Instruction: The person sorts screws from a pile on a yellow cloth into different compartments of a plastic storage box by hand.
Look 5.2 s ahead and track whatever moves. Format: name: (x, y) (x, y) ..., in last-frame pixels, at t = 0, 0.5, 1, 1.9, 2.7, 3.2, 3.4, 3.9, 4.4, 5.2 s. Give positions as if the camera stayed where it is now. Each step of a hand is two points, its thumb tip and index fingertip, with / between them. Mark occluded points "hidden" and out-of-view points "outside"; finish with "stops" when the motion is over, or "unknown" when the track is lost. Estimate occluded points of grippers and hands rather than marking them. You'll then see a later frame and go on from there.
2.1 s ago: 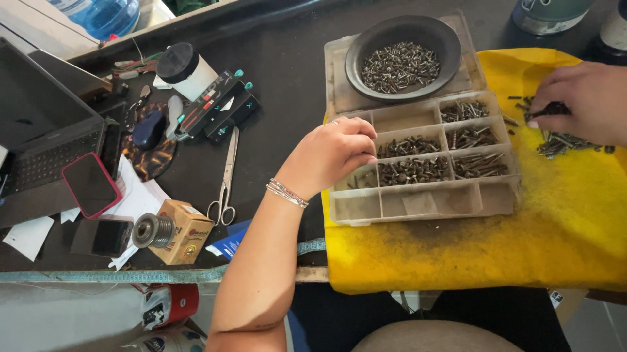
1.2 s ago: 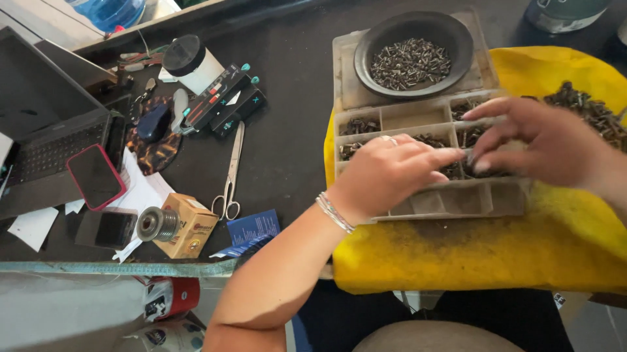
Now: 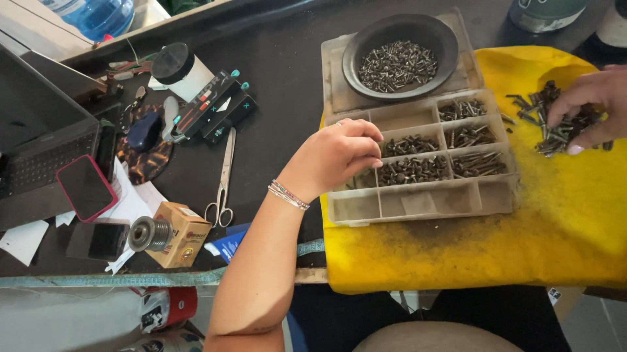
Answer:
small bunch of screws: hidden (560, 119) (562, 102) (442, 162) (338, 155) hidden hidden hidden hidden hidden
left hand: (379, 160)/(371, 161) (377, 158)/(372, 161) (383, 157)/(376, 158) (445, 176)/(453, 149) (344, 164)/(351, 159) (373, 174)/(374, 165) (422, 184)/(432, 155) (407, 176)/(413, 171) (403, 178)/(407, 162) (352, 166)/(354, 169)
right hand: (568, 153)/(546, 121) (567, 126)/(548, 115) (565, 107)/(545, 103) (456, 176)/(444, 163) (487, 136)/(486, 119) (470, 164)/(459, 146) (465, 180)/(442, 133) (467, 170)/(451, 134) (458, 187)/(434, 144) (526, 119)/(523, 92)

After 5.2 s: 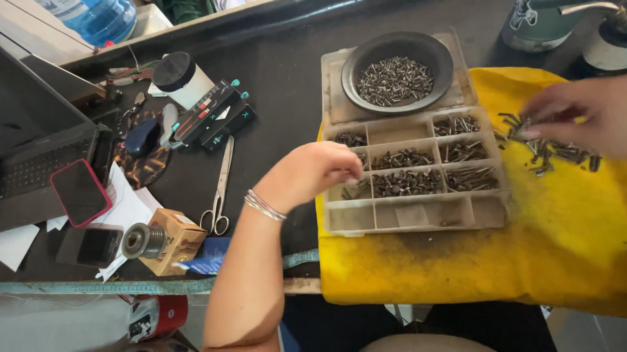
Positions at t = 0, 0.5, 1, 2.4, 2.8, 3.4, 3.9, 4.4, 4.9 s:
small bunch of screws: hidden hidden (582, 118) (539, 113) (453, 189) (356, 179) hidden hidden hidden
left hand: (354, 178)/(356, 182) (370, 174)/(366, 176) (377, 170)/(374, 172) (414, 187)/(424, 177) (459, 213)/(463, 148) (357, 190)/(361, 177) (362, 180)/(355, 183) (372, 174)/(353, 181) (376, 176)/(356, 182)
right hand: (524, 136)/(520, 110) (577, 148)/(565, 137) (560, 136)/(556, 130) (537, 122)/(534, 112) (466, 203)/(462, 187) (524, 127)/(521, 114) (541, 149)/(538, 137) (537, 132)/(518, 120) (540, 142)/(516, 125)

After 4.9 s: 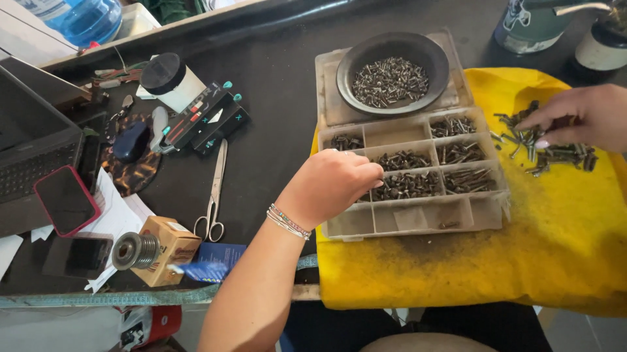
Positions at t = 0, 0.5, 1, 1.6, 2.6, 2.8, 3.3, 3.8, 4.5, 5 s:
small bunch of screws: hidden (515, 126) (534, 109) (454, 177) (357, 188) (354, 188) hidden hidden hidden hidden
small bunch of screws: hidden hidden hidden hidden hidden hidden (510, 119) (514, 122) (494, 133) (444, 175)
left hand: (380, 180)/(359, 187) (379, 179)/(363, 184) (381, 179)/(367, 185) (443, 195)/(451, 157) (352, 188)/(363, 193) (349, 189)/(362, 195) (372, 181)/(370, 186) (382, 181)/(379, 186) (413, 179)/(419, 165) (427, 175)/(446, 171)
right hand: (540, 143)/(516, 126) (522, 130)/(513, 123) (534, 116)/(529, 106) (471, 181)/(463, 166) unknown

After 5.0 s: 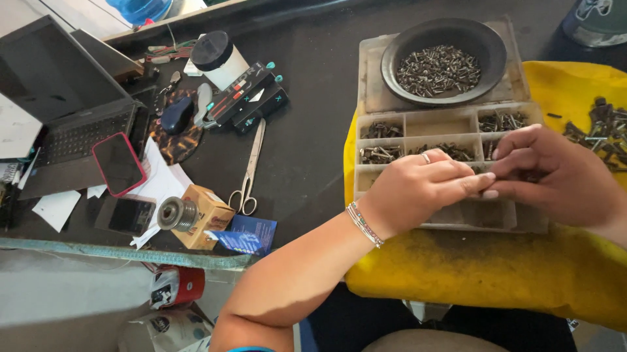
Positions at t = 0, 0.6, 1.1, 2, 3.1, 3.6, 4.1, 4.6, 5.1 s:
small bunch of screws: (487, 182) (387, 165) hidden hidden hidden hidden hidden hidden hidden
small bunch of screws: hidden hidden hidden hidden hidden hidden hidden (578, 140) (593, 120)
left hand: (469, 180)/(492, 178) (398, 179)/(404, 173) (465, 193)/(474, 201) (410, 164)/(414, 162) unknown
right hand: (489, 193)/(502, 159) (499, 181)/(510, 152) (481, 214)/(490, 182) (600, 98)/(594, 74) (543, 160)/(535, 143) (565, 165)/(556, 146) (579, 164)/(568, 156) (597, 142)/(588, 124) (605, 124)/(599, 99)

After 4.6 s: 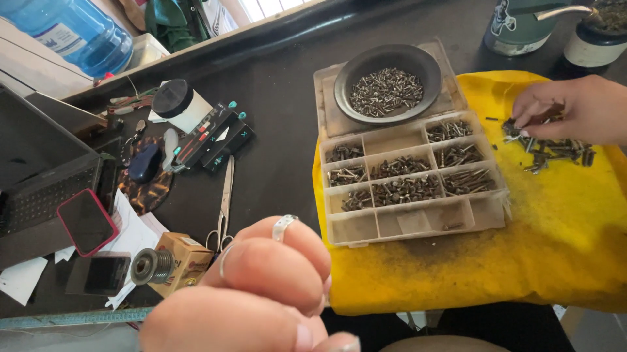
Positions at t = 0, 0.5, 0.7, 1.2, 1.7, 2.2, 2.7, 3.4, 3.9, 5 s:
small bunch of screws: (513, 132) (519, 114) (507, 121) (457, 155) (388, 171) hidden hidden hidden hidden hidden
left hand: (315, 307)/(297, 342) (396, 277)/(396, 298) (468, 179)/(476, 149) (463, 168)/(464, 148) (387, 166)/(392, 171) (336, 191)/(347, 194) (347, 187)/(354, 188) (334, 199)/(344, 207) (337, 211)/(345, 222) (403, 263)/(405, 236)
right hand: (528, 132)/(518, 117) (529, 116)/(519, 96) (513, 123)/(519, 109) (463, 172)/(461, 149) (483, 145)/(479, 137) (515, 109)/(514, 91) (512, 121)/(507, 102) (521, 117)/(513, 97) (518, 111)/(519, 93) (559, 130)/(543, 113)

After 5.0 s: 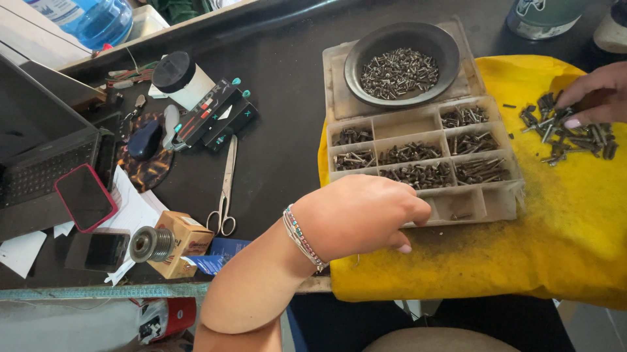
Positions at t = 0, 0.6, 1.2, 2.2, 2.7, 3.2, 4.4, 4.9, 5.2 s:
small bunch of screws: hidden hidden (543, 112) (476, 163) (419, 165) hidden hidden hidden hidden
small bunch of screws: hidden hidden hidden hidden hidden hidden (564, 110) (546, 141) (475, 172)
left hand: (405, 253)/(409, 226) (405, 250)/(407, 227) (403, 247)/(408, 223) (467, 127)/(495, 144) (430, 175)/(444, 175) (356, 180)/(361, 181) (359, 177)/(367, 187) (476, 135)/(484, 132) (470, 120)/(514, 154)
right hand: (572, 124)/(557, 105) (547, 113)/(545, 85) (542, 118)/(537, 106) (478, 179)/(469, 161) unknown

